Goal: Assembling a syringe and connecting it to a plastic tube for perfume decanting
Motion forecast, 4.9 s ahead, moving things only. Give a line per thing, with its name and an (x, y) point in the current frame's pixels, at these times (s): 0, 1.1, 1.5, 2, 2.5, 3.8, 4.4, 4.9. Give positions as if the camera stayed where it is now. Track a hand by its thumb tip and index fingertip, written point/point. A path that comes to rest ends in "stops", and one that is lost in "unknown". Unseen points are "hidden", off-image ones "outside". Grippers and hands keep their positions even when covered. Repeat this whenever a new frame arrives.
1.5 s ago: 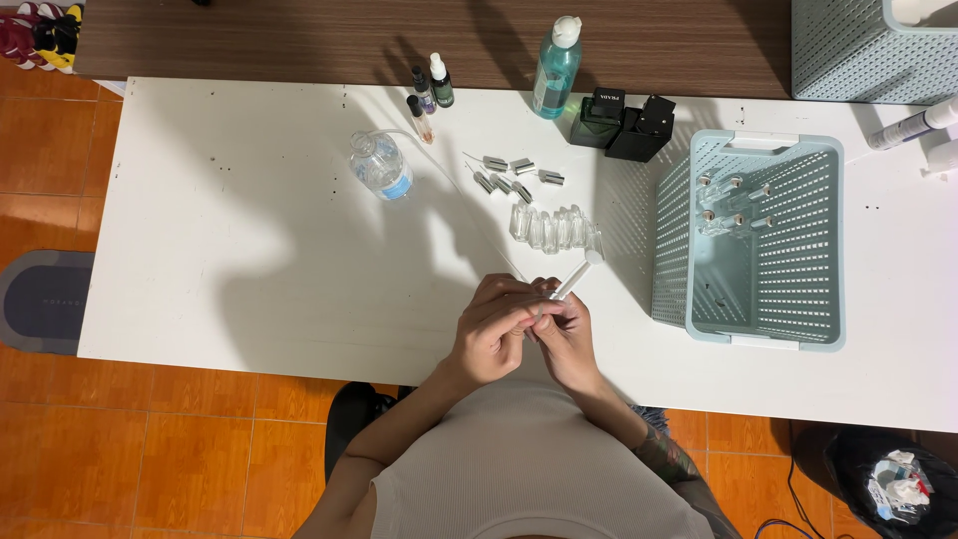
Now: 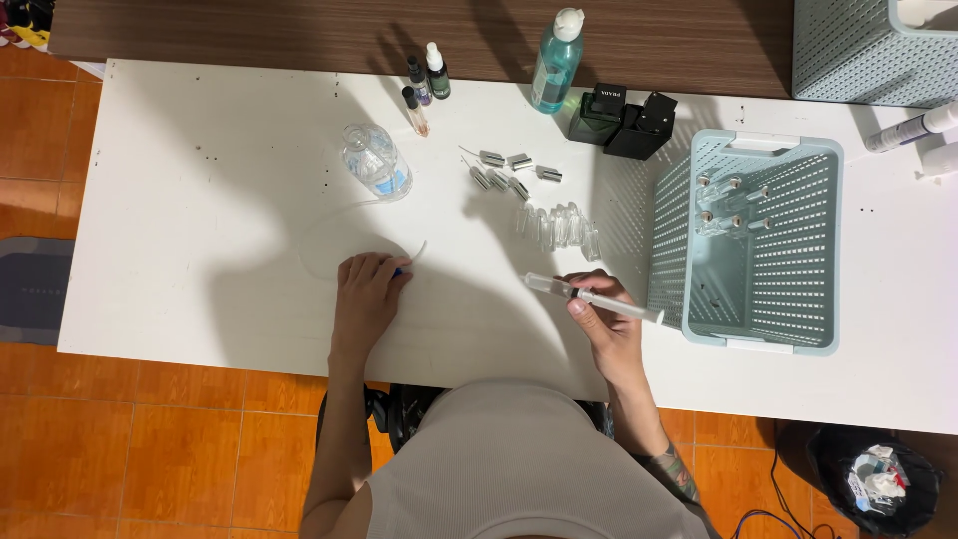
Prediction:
clear plastic syringe: (590, 296) (512, 326) (512, 324) (513, 326) (551, 321) (642, 295) (618, 295) (611, 298)
small clear glass vial: (522, 220) (522, 220) (522, 220) (522, 220) (522, 220) (511, 227) (497, 243) (490, 244)
left hand: (407, 272)/(407, 262) (496, 298)/(517, 305) (497, 297)/(515, 305) (502, 296)/(517, 304) (509, 286)/(521, 282) (512, 248)/(516, 222) (506, 246)/(493, 229) (491, 254)/(495, 227)
right hand: (571, 299)/(575, 285) (546, 382)/(506, 319) (534, 417)/(507, 311) (521, 420)/(504, 317) (577, 418)/(547, 306) (718, 387)/(648, 271) (696, 389)/(622, 272) (714, 376)/(603, 278)

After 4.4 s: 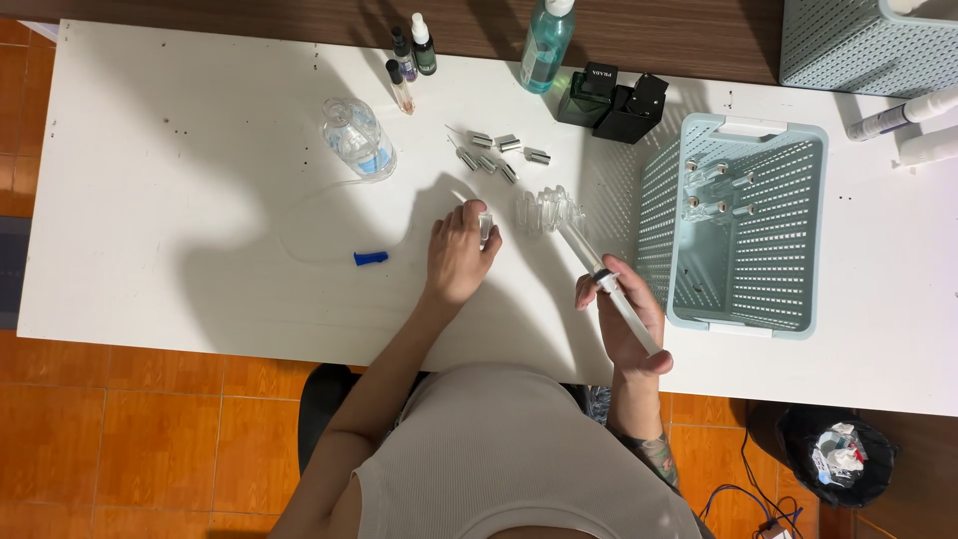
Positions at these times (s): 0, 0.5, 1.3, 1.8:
small clear glass vial: (485, 228) (478, 229) (498, 261) (504, 263)
left hand: (493, 231)/(481, 213) (479, 239)/(483, 211) (506, 272)/(511, 246) (513, 275)/(514, 248)
right hand: (681, 374)/(611, 258) (699, 362)/(592, 264) (743, 334)/(600, 265) (738, 330)/(596, 263)

